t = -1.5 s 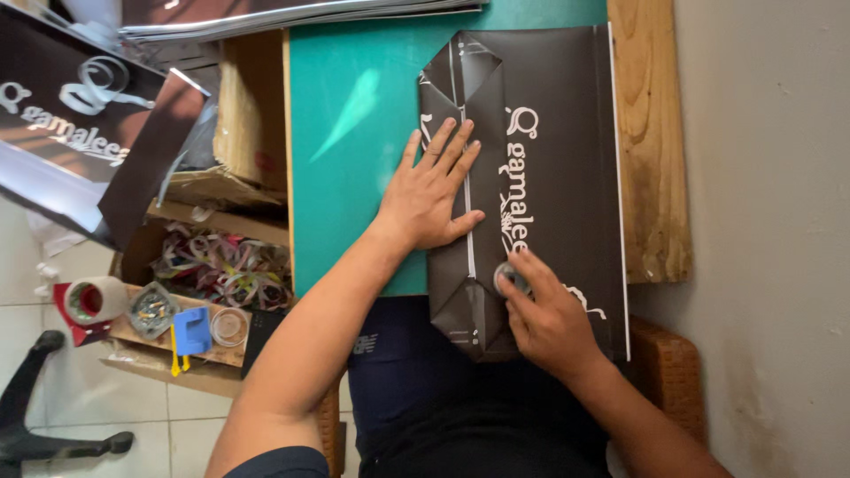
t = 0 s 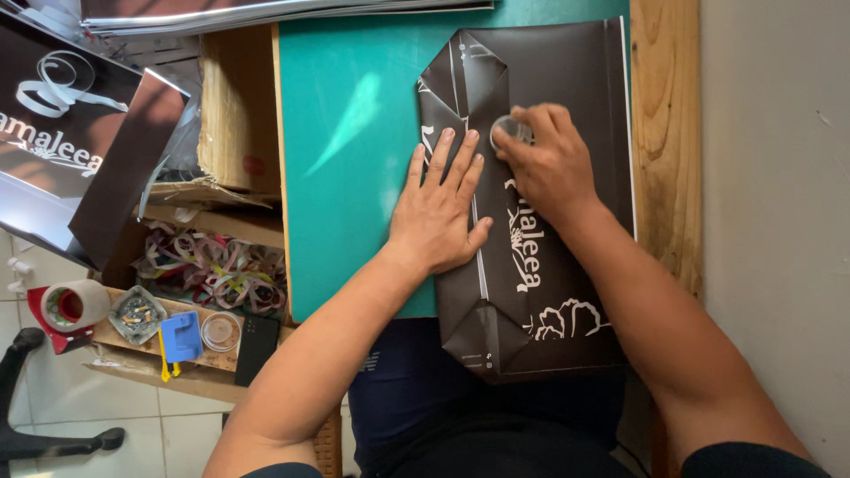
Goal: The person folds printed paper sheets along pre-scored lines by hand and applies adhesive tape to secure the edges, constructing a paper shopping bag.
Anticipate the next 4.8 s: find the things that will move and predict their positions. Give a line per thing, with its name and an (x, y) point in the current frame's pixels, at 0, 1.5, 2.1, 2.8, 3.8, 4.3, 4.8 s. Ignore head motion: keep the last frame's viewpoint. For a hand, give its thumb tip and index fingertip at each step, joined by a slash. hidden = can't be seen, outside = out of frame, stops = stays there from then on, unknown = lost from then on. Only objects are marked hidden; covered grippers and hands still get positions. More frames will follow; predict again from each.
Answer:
dark brown printed paper bag: (527, 202) (537, 201) (546, 213) (565, 198) (570, 182) (563, 193) (561, 204)
small round clear plastic lid: (509, 134) (529, 322) (497, 288) (480, 164) (493, 39) (462, 229) (448, 298)
left hand: (489, 223)/(476, 153) (494, 215)/(484, 145) (468, 239)/(455, 219) (476, 334)/(451, 272) (500, 347)/(462, 274) (488, 352)/(433, 266) (401, 302)/(339, 233)
right hand: (503, 152)/(496, 132) (523, 344)/(516, 326) (495, 309)/(493, 287) (472, 181)/(467, 162) (487, 47)/(479, 43) (461, 246)/(449, 226) (453, 321)/(437, 300)

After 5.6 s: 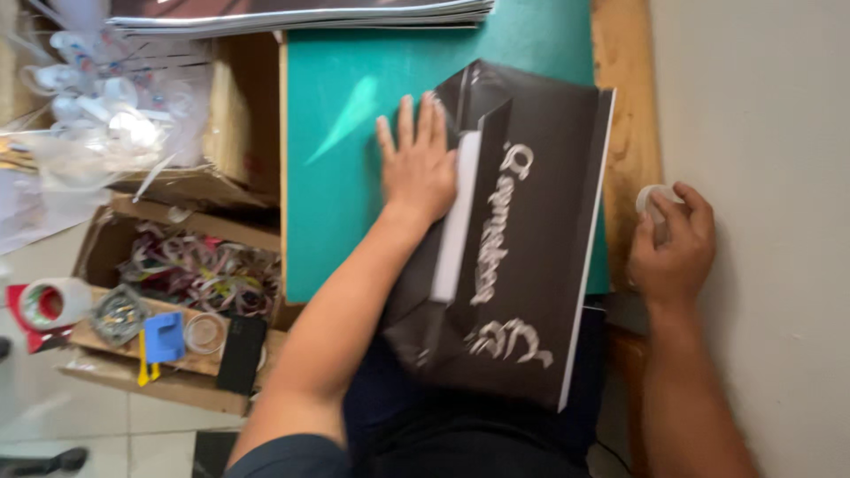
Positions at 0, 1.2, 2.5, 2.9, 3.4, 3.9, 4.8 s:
dark brown printed paper bag: (501, 236) (418, 280) (431, 268) stops
small round clear plastic lid: (656, 203) (620, 197) stops
left hand: (456, 156)/(435, 107) (426, 171)/(416, 131) (430, 170)/(409, 106) (430, 168)/(408, 100) (428, 169)/(410, 101) (422, 165)/(418, 102) (418, 163)/(419, 120)
right hand: (647, 217)/(655, 201) (436, 145)/(463, 78) (472, 164)/(493, 143) (472, 160)/(453, 128) (454, 190)/(438, 134) (444, 203)/(434, 140) (468, 195)/(444, 144)

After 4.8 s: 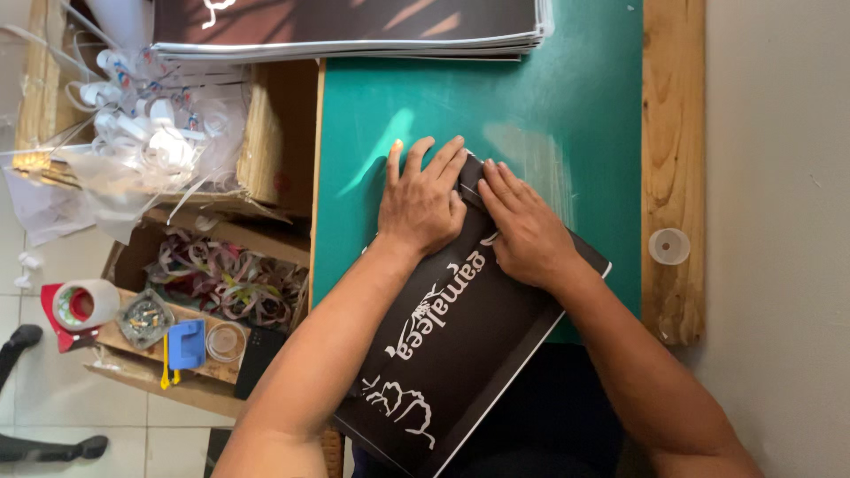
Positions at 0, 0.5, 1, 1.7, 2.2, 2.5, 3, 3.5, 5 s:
dark brown printed paper bag: (452, 305) (451, 303) (457, 298) (456, 301) (457, 296) (458, 297) (458, 293) (455, 303) (426, 304)
left hand: (454, 195)/(460, 150) (451, 192)/(447, 128) (454, 192)/(449, 138) (478, 205)/(446, 138) (478, 204)/(446, 137) (480, 204)/(446, 137) (479, 206)/(443, 137) (470, 209)/(443, 137) (473, 188)/(462, 148)
right hand: (504, 233)/(483, 178) (512, 213)/(505, 166) (526, 193)/(530, 173) (526, 190)/(526, 164) (497, 167)/(516, 155) (496, 146)/(526, 156) (479, 141)/(495, 143) (506, 229)/(469, 171) (627, 231)/(613, 215)

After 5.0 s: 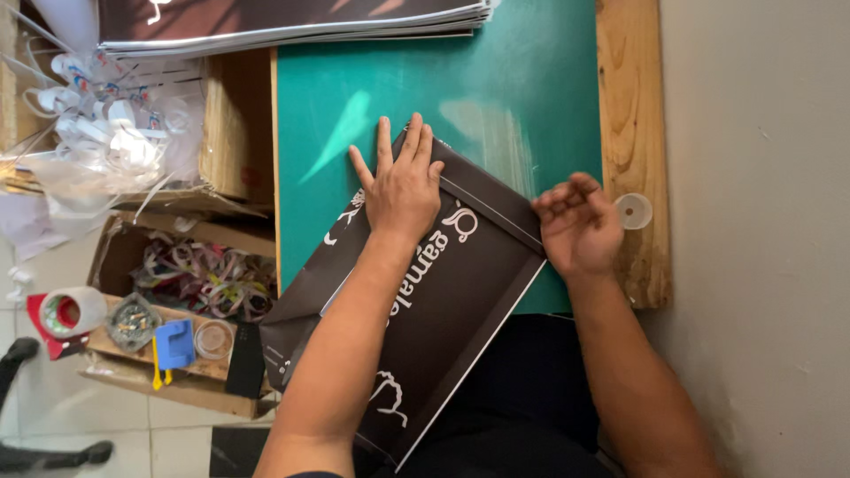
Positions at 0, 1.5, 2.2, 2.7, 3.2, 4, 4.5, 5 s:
dark brown printed paper bag: (405, 285) (363, 267) (363, 272) (366, 277) (364, 276) (359, 274) (360, 269) (356, 259)
small round clear plastic lid: (632, 211) (632, 211) (550, 277) (496, 209) (470, 171) (473, 178) (538, 289) (453, 198)
left hand: (439, 167)/(424, 129) (465, 185)/(452, 134) (472, 191)/(453, 132) (455, 177)/(452, 133) (452, 186)/(423, 120) (441, 177)/(435, 125) (443, 173)/(445, 130) (438, 167)/(441, 126)
right hand: (592, 194)/(576, 180) (471, 283)/(488, 217) (558, 299)/(550, 280) (496, 231)/(482, 210) (470, 192)/(458, 171) (469, 189)/(459, 172) (533, 304)/(526, 282) (447, 219)/(437, 203)

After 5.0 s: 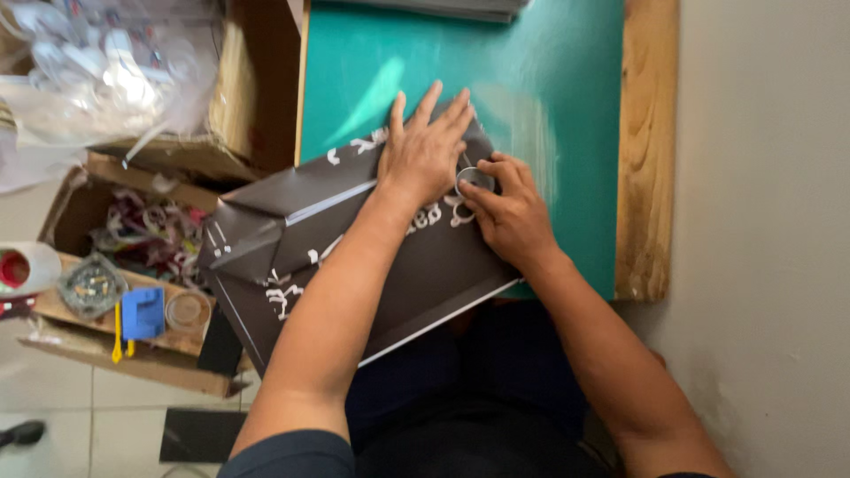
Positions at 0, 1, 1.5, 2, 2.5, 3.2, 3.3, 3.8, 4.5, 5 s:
dark brown printed paper bag: (369, 236) (366, 245) (374, 250) (379, 246) (368, 244) (422, 98) (430, 158) (455, 251) (460, 254) (465, 249)
small round clear plastic lid: (474, 183) (515, 245) (482, 164) (484, 137) (538, 271) (639, 230) (618, 214) stops
left hand: (459, 153)/(466, 112) (463, 152)/(448, 96) (458, 152)/(450, 98) (458, 150)/(454, 95) (460, 175)/(496, 151) (262, 214)/(273, 216) (397, 317)/(405, 329) (476, 150)/(446, 80) (449, 162)/(421, 90) (414, 157)/(397, 131)
right hand: (468, 203)/(460, 186) (523, 262)/(512, 243) (482, 175)/(474, 156) (485, 146)/(479, 131) (549, 292)/(544, 273) (670, 255)/(664, 238) (596, 235)/(603, 205) (490, 228)/(502, 176) (459, 183)/(467, 119) (459, 182)/(470, 124)

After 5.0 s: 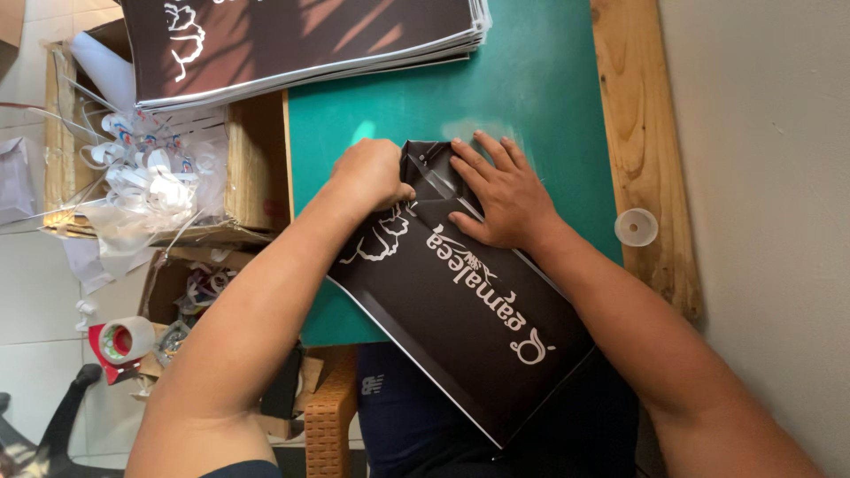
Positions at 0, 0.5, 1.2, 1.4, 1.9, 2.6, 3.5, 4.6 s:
dark brown printed paper bag: (471, 281) (480, 283) (481, 283) (480, 278) (473, 284) (376, 227) (374, 209) (372, 220)
small round clear plastic lid: (636, 227) (636, 227) (636, 227) (636, 227) (636, 227) (636, 227) (501, 190) (479, 242)
left hand: (411, 198)/(393, 176) (440, 226)/(447, 155) (474, 239)/(456, 163) (479, 237)/(456, 161) (414, 179)/(412, 182) (488, 254)/(476, 223) (482, 237)/(472, 187) (455, 239)/(447, 187)
right hand: (454, 217)/(458, 159) (458, 212)/(469, 133) (462, 203)/(465, 134) (461, 201)/(465, 134) (460, 203)/(459, 143) (552, 294)/(571, 252) (493, 207)/(485, 187) (475, 262)/(464, 249)

